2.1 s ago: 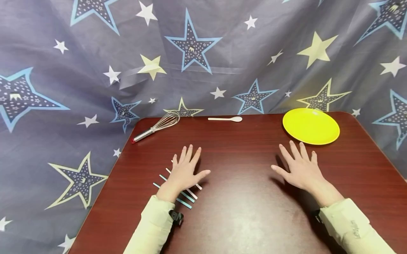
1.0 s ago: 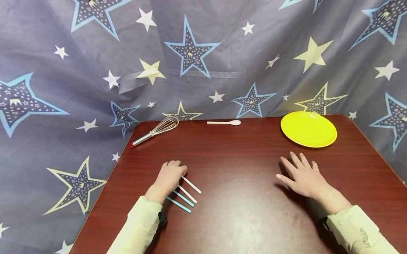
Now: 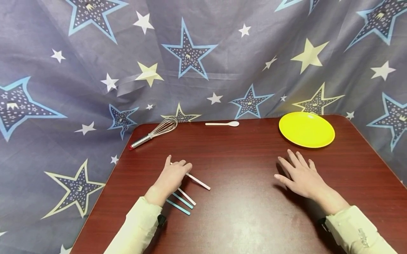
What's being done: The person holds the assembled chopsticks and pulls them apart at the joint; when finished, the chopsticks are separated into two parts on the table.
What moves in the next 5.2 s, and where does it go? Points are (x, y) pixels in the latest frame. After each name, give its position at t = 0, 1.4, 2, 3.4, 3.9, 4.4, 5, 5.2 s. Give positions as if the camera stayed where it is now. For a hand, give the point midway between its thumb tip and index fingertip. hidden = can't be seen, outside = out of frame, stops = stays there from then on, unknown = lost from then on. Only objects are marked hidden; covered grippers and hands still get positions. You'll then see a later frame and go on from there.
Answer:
pink chopstick tip half: (181, 170) (223, 176) (235, 179) stops
pink chopstick handle half: (200, 183) (243, 176) (257, 178) (258, 183) (259, 184) (262, 186) (276, 170) (275, 166)
left hand: (181, 173) (219, 175) (232, 178) (239, 183) (239, 185) (241, 182) (235, 179) (235, 180)
right hand: (272, 166) (263, 167) (250, 173) (248, 184) (249, 186) (251, 186) (268, 170) (268, 166)

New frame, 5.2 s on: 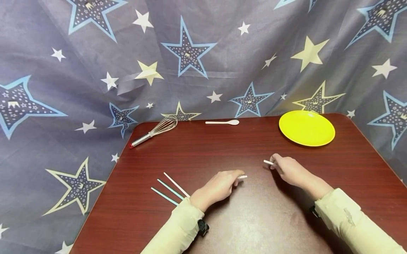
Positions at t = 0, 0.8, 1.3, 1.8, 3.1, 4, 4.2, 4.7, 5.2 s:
pink chopstick tip half: (234, 179) (242, 188) stops
pink chopstick tip half: (172, 180) (172, 180) (172, 180) (172, 180) (173, 181) (174, 180) (175, 180) (180, 178) (183, 176)
pink chopstick handle half: (186, 194) (186, 194) (186, 194) (186, 194) (188, 195) (188, 194) (191, 190) (198, 189) (203, 186)
left hand: (234, 178) (239, 188) (238, 190) (223, 183) (173, 177) (173, 182) (173, 182) (177, 179) (181, 178)
right hand: (267, 164) (265, 161) (264, 163) (262, 164) (261, 175) stops

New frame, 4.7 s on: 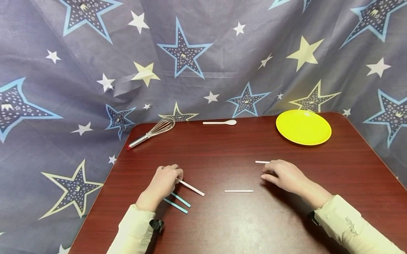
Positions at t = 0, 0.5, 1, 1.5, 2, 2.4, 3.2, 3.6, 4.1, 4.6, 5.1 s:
pink chopstick tip half: (177, 179) (180, 177) (193, 177) (212, 180) (226, 178) (230, 179) (230, 180) (230, 180) (230, 180) (229, 181) (227, 180)
pink chopstick handle half: (195, 190) (200, 186) (214, 182) (235, 181) (249, 179) (253, 179) (253, 180) (253, 180) (253, 181) (254, 182) (261, 180)
left hand: (174, 180) (179, 179) (193, 178) (212, 179) (225, 179) (232, 179) (235, 180) (236, 180) (237, 181) (237, 181) (232, 179)
right hand: (259, 176) (258, 176) (258, 176) (253, 177) (246, 176) (241, 180) (243, 183) (243, 183) (242, 183) (242, 184) (249, 180)

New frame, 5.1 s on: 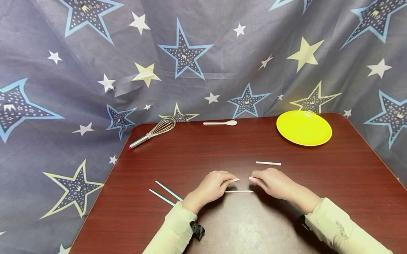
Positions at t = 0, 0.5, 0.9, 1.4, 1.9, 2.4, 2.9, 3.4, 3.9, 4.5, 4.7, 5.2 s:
pink chopstick tip half: (227, 181) (228, 179) (233, 180) (237, 184) (238, 186) stops
pink chopstick handle half: (261, 181) (266, 175) (266, 174) (267, 170) (267, 170) (268, 168) stops
left hand: (232, 180) (228, 176) (231, 180) (234, 184) (234, 186) (234, 187) (235, 188) (235, 190) (235, 191) (236, 191) (233, 189) (213, 184)
right hand: (249, 181) (259, 173) (261, 173) (261, 169) (262, 170) (264, 168) (265, 165) (265, 163) (265, 163) (264, 164) (262, 165) (258, 169)

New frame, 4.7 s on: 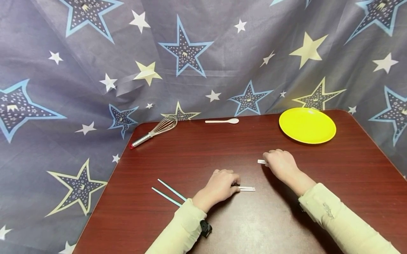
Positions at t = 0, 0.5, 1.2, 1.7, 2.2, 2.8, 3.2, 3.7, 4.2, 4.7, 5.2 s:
blue chopstick tip half: (167, 186) (167, 186) (166, 186) (166, 186) (167, 185) (171, 184) (181, 176) (198, 174) (214, 173) (230, 176) (233, 180)
blue chopstick handle half: (183, 198) (183, 198) (183, 198) (183, 198) (183, 198) (192, 189) (202, 174) (220, 171) (236, 171) (253, 176) (254, 180)
left hand: (235, 187) (215, 182) (180, 180) (167, 187) (166, 190) (173, 185) (182, 176) (199, 174) (215, 174) (229, 177) (237, 180)
right hand: (264, 163) (260, 168) (263, 171) (266, 173) (266, 173) (266, 174) (263, 175) (259, 177) (251, 172) (241, 179) (243, 184)

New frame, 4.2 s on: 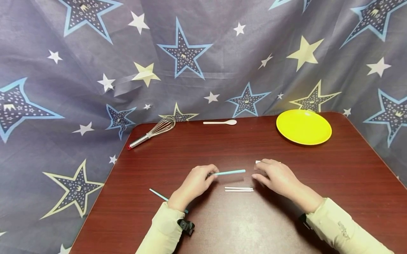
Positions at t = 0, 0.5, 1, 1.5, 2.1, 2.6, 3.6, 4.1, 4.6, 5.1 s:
blue chopstick tip half: (212, 174) (229, 177) (231, 181) (231, 181) (231, 180) (226, 177) (236, 182) (239, 184) stops
blue chopstick handle half: (234, 172) (251, 177) (253, 181) (252, 181) (256, 180) (261, 174) (268, 168) stops
left hand: (214, 175) (228, 178) (235, 181) (236, 183) (236, 180) (226, 174) (233, 181) (236, 184) stops
right hand: (249, 173) (239, 180) (241, 184) (242, 184) (245, 184) (254, 175) (261, 167) (260, 168) (262, 168) (264, 164)

